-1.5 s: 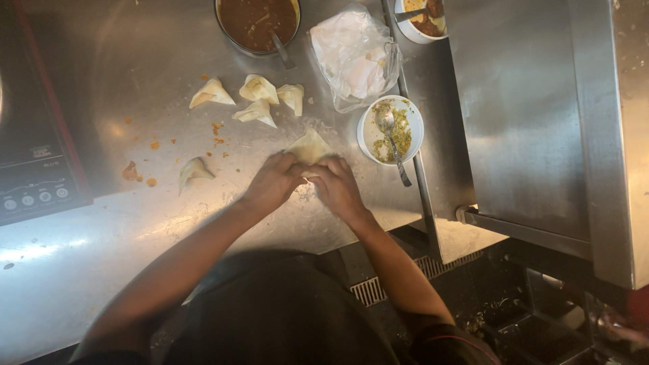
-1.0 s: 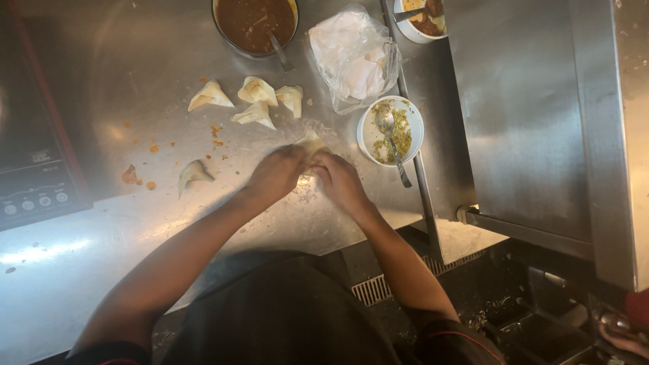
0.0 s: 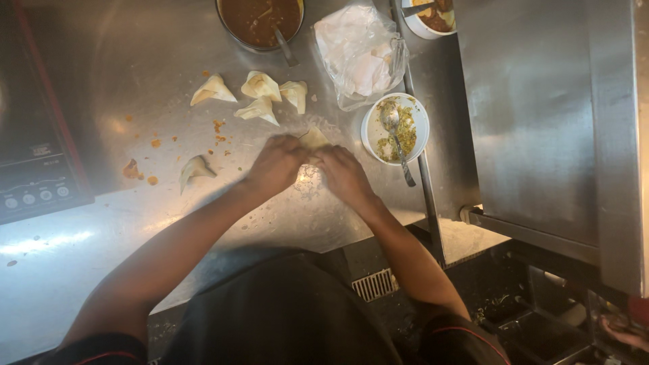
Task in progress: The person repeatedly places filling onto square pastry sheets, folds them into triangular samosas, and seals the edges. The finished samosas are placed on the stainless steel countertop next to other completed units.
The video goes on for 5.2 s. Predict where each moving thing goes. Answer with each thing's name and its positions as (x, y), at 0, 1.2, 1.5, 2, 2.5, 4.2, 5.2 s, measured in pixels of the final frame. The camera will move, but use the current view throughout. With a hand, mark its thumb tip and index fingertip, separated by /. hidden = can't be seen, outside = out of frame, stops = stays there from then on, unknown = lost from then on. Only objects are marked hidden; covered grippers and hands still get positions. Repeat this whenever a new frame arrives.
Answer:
left hand: (297, 160)/(309, 154) (306, 189)/(306, 158) (303, 186)/(301, 152) (303, 191)/(288, 148) (319, 169)/(321, 120) (241, 216)/(221, 174) (240, 221)/(230, 191)
right hand: (318, 163)/(315, 154) (305, 192)/(319, 157) (303, 192)/(326, 154) (309, 192)/(336, 155) (470, 174)/(547, 119) outside (268, 173)/(299, 134)

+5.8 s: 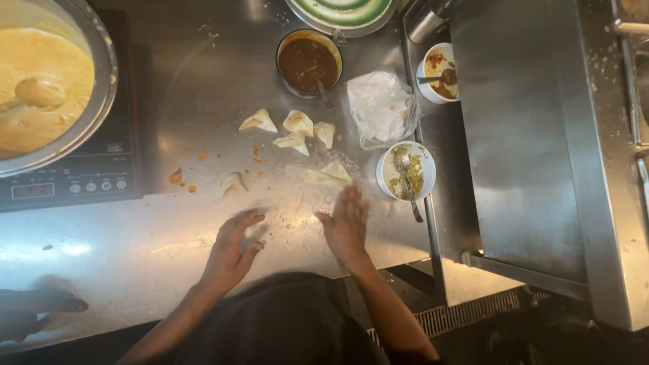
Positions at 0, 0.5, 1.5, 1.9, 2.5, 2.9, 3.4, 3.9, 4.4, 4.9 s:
left hand: (260, 244)/(256, 214) (263, 247)/(258, 216) (256, 245)/(251, 212) (256, 242)/(253, 212) (271, 247)/(268, 224) (268, 248)/(267, 228) (267, 251)/(269, 231) (260, 250)/(260, 229) (251, 253)/(253, 234) (252, 254)/(252, 233)
right hand: (316, 212)/(348, 185) (270, 205)/(302, 171) (284, 204)/(312, 175) (455, 215)/(484, 183) (626, 100)/(624, 96) outside (323, 199)/(341, 177) (284, 203)/(316, 175) (321, 206)/(334, 189) (302, 198)/(314, 180)

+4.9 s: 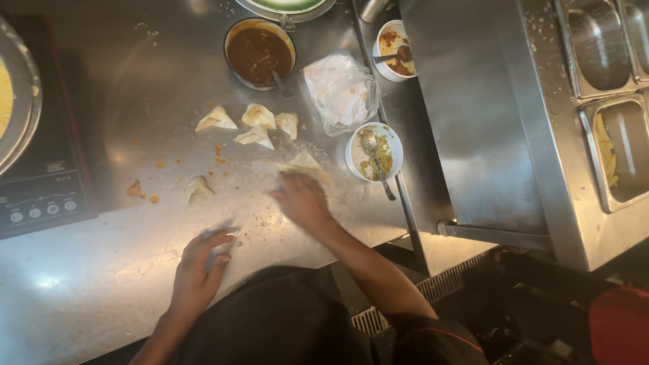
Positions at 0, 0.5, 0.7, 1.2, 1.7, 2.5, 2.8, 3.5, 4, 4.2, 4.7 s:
large folded pastry samosa: (303, 166) (294, 167) (288, 168) (301, 165) (301, 165) (302, 167) (302, 169) (304, 172) (297, 173) (297, 173) (309, 192)
left hand: (227, 257)/(225, 237) (231, 255)/(230, 237) (227, 256)/(225, 237) (235, 252)/(233, 234) (232, 253)/(229, 236) (231, 251)/(229, 236) (230, 253)/(228, 238) (233, 250)/(231, 235) (244, 242)/(242, 228) (280, 216)/(277, 198) (292, 197)/(293, 186)
right hand: (273, 194)/(283, 174) (300, 181)/(306, 157) (291, 178)/(296, 149) (317, 163)/(317, 145) (308, 159)/(310, 141) (306, 162)/(311, 152) (308, 167)/(312, 161) (306, 169)/(307, 161) (307, 181)/(303, 168) (299, 179)/(297, 170) (323, 184)/(318, 182)

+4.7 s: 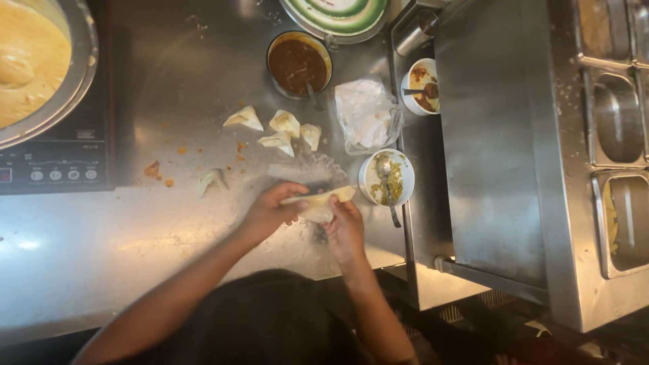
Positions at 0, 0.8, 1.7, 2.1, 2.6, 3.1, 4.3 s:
large folded pastry samosa: (319, 204) (312, 196) (301, 214) (299, 211) (302, 222) (299, 216) (302, 212)
left hand: (303, 206)/(304, 195) (308, 189)/(307, 181) (289, 205)/(294, 199) (297, 201)/(297, 193) (299, 219)/(298, 215) (296, 211)/(295, 204) (305, 216)/(301, 205)
right hand: (334, 198)/(329, 196) (329, 195)/(329, 186) (313, 211)/(310, 207) (306, 211)/(309, 203) (315, 220)/(313, 214) (307, 218)/(313, 209) (316, 213)/(316, 206)

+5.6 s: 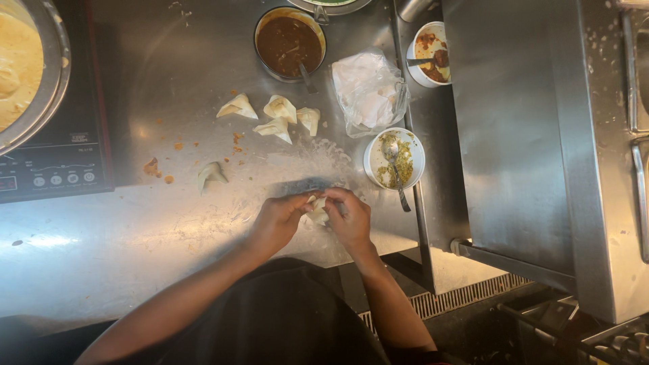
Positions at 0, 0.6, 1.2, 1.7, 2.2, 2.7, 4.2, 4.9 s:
large folded pastry samosa: (317, 210) (319, 210) (312, 197) (305, 200) (309, 200) (308, 199) (296, 202) (280, 202)
left hand: (307, 207)/(315, 195) (316, 202)/(317, 199) (303, 195)/(304, 184) (298, 196)/(298, 182) (304, 198)/(302, 183) (304, 195)/(301, 180) (289, 196)/(288, 179) (249, 206)/(239, 178)
right hand: (327, 202)/(328, 191) (322, 203)/(336, 184) (315, 202)/(325, 185) (310, 199)/(317, 192) (315, 197)/(320, 191) (316, 200)/(318, 195) (300, 197)/(300, 184) (281, 203)/(282, 188)

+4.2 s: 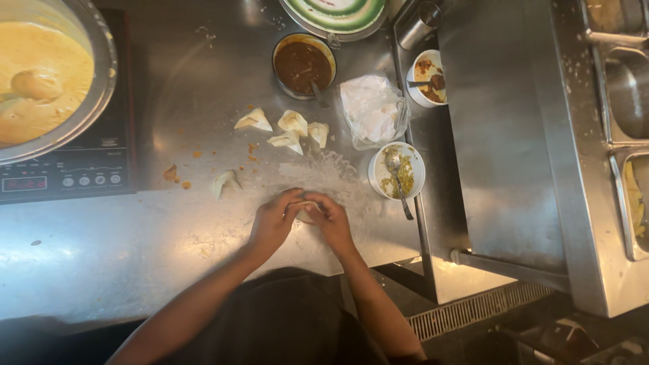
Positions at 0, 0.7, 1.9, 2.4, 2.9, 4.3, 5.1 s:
large folded pastry samosa: (304, 212) (289, 212) (280, 195) (236, 208) (226, 222) (238, 197) (191, 229)
white bowl of green filling with spoon: (396, 171) (396, 171) (425, 168) (439, 150) stops
pale triangular samosa: (287, 141) (287, 141) (287, 141) (287, 141) (284, 141) (215, 235) (181, 275)
greenish triangular samosa: (225, 181) (225, 181) (225, 181) (225, 181) (225, 181) (225, 181) (239, 179)
left hand: (299, 205)/(298, 189) (262, 213)/(253, 187) (251, 189)/(289, 185) (202, 210)/(245, 194) (192, 225)/(237, 206) (192, 195)/(243, 178) (136, 240)/(195, 214)
right hand: (308, 208)/(308, 196) (291, 213)/(292, 198) (438, 190)/(437, 186) (445, 188)/(447, 190) (295, 153)/(292, 131) (298, 162)/(299, 152) (251, 174)/(245, 168)

